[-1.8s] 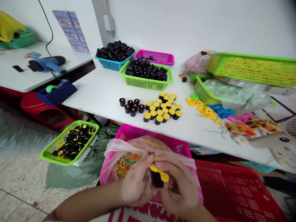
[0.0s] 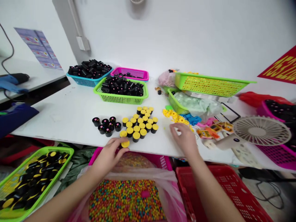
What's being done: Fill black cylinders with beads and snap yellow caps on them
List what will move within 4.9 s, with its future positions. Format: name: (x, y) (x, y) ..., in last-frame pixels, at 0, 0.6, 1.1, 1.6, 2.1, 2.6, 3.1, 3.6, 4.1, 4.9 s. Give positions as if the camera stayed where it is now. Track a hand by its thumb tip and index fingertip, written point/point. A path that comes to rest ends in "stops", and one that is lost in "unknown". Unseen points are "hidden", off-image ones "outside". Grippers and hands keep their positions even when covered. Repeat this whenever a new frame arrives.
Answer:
black cylinder: (124, 146) (134, 138) stops
yellow flip cap: (125, 143) (134, 134) stops
black cylinder: (101, 129) (101, 129) (99, 131) (106, 189) (108, 198) (118, 221) (116, 212) (133, 175) (130, 139) (129, 140)
yellow flip cap: hidden (184, 118) (151, 145) (116, 187) (111, 199) (115, 203) (121, 213) (137, 175) (130, 136) (129, 136)
left hand: (127, 148)/(127, 142) (126, 143)/(129, 133) (104, 132)/(98, 123) (111, 201)/(106, 185) (104, 201)/(108, 187) (114, 187)/(124, 178) outside/(123, 215) (133, 176)/(139, 173) (132, 142)/(126, 130) (112, 134)/(106, 124)
right hand: (171, 127)/(169, 127) (182, 119)/(185, 120) (154, 147)/(154, 143) (117, 186)/(114, 175) (116, 203)/(106, 193) (132, 221)/(109, 206) outside/(128, 215) (144, 180)/(138, 158) (186, 126)/(184, 126) (185, 129)/(182, 126)

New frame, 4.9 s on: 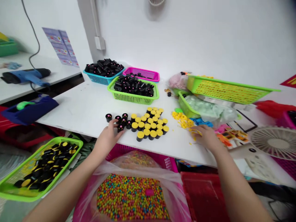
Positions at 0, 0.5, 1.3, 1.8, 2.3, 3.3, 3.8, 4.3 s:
black cylinder: (120, 128) (113, 155) (136, 191) (135, 207) outside (139, 186) (132, 137) (135, 137)
yellow flip cap: hidden (194, 132) (139, 195) (135, 199) (135, 220) (143, 189) (133, 134) (135, 134)
left hand: (124, 130)/(118, 121) (119, 160)/(115, 155) (144, 205)/(146, 184) (131, 185)/(142, 185) (135, 192)/(148, 213) (139, 190)/(143, 179) (135, 138)/(128, 125) (116, 124)/(118, 116)
right hand: (196, 133)/(192, 130) (192, 134)/(194, 132) (153, 202)/(141, 185) (148, 215)/(141, 187) outside/(140, 208) (150, 194)/(146, 157) unknown

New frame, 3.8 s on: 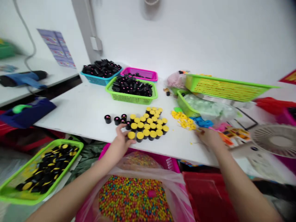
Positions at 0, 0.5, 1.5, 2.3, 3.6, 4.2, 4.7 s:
black cylinder: (117, 120) (117, 121) (125, 210) (129, 182) (137, 218) (130, 207) (135, 190)
yellow flip cap: hidden hidden (131, 203) (130, 181) (136, 199) (136, 212) (140, 192)
left hand: (134, 139)/(126, 126) (115, 125)/(117, 117) (121, 210)/(140, 192) (126, 175)/(127, 169) (134, 184)/(142, 212) outside/(137, 195) (139, 200)/(145, 188)

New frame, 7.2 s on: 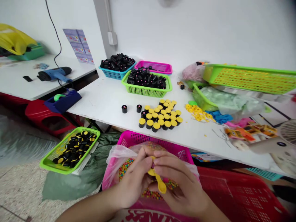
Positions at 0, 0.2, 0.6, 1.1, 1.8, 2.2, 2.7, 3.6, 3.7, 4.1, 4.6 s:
black cylinder: (151, 173) (157, 178) (158, 182) (160, 178) (162, 181) (161, 178) (158, 175) (135, 130) (138, 130) (146, 127) (146, 127)
yellow flip cap: (153, 168) (156, 166) (156, 169) (160, 163) (166, 171) (160, 165) (163, 173) (136, 127) (139, 126) (146, 123) (146, 123)
yellow flip cap: hidden hidden hidden hidden hidden hidden hidden hidden hidden (203, 116) (209, 111)
left hand: (151, 155)/(155, 159) (157, 154)/(162, 165) (158, 156)/(163, 173) (158, 153)/(166, 167) (162, 163)/(159, 161) (156, 151)/(165, 165) (155, 164)/(161, 153) (142, 131)/(131, 117) (143, 129)/(133, 115) (145, 129)/(139, 114) (138, 112)/(143, 110)
right hand: (162, 179)/(153, 171) (166, 180)/(157, 163) (169, 185)/(160, 169) (164, 185)/(158, 165) (177, 182)/(166, 182) (166, 180)/(164, 164) (165, 186)/(167, 171) (197, 119)/(194, 118) (201, 114)/(201, 114) (203, 116)/(204, 115) (214, 113)/(211, 110)

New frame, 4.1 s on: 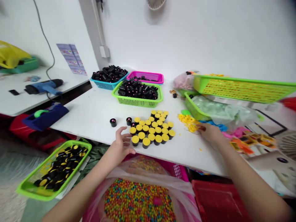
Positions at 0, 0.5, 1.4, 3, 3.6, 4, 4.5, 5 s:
black cylinder: (133, 125) (131, 125) (125, 180) outside outside (118, 145) (125, 138) (125, 138)
yellow flip cap: (196, 126) (200, 123) (131, 175) outside outside (119, 141) (126, 134) (126, 134)
yellow flip cap: hidden hidden hidden hidden hidden hidden (189, 125) (191, 116)
left hand: (132, 146)/(126, 129) (126, 127)/(132, 124) (121, 193)/(124, 171) (125, 219)/(138, 208) outside (123, 146)/(118, 133) (121, 123)/(123, 117) (129, 121)/(129, 118)
right hand: (196, 126)/(197, 125) (206, 124)/(202, 121) (152, 185)/(133, 178) outside outside (176, 156)/(172, 148) (188, 128)/(191, 131) (192, 119)/(194, 116)

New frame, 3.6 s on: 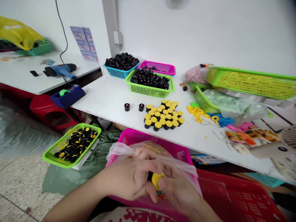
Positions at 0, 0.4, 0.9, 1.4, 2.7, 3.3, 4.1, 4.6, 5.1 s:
black cylinder: (152, 178) (135, 124) (141, 118) stops
yellow flip cap: (158, 181) (136, 121) (141, 116) stops
black cylinder: (141, 107) (141, 107) (141, 107) (143, 106) (158, 157) (159, 164) (165, 181) (158, 162) (156, 157)
yellow flip cap: hidden hidden (199, 115) (202, 107) (163, 157) (162, 162) (166, 169) (162, 163) (160, 157)
left hand: (160, 193)/(165, 179) (138, 126)/(135, 114) (138, 106)/(138, 102) (143, 107)/(143, 104) (156, 151)/(160, 148) (158, 148)/(162, 147) (158, 156)/(168, 155) (162, 167)/(167, 155) (156, 161)/(167, 150)
right hand: (159, 185)/(148, 173) (188, 136)/(183, 131) (197, 118)/(200, 121) (203, 109)/(205, 106) (183, 181)/(171, 166) (162, 176)/(163, 160) (170, 183)/(169, 161) (166, 163)/(159, 160) (161, 163)/(156, 142)

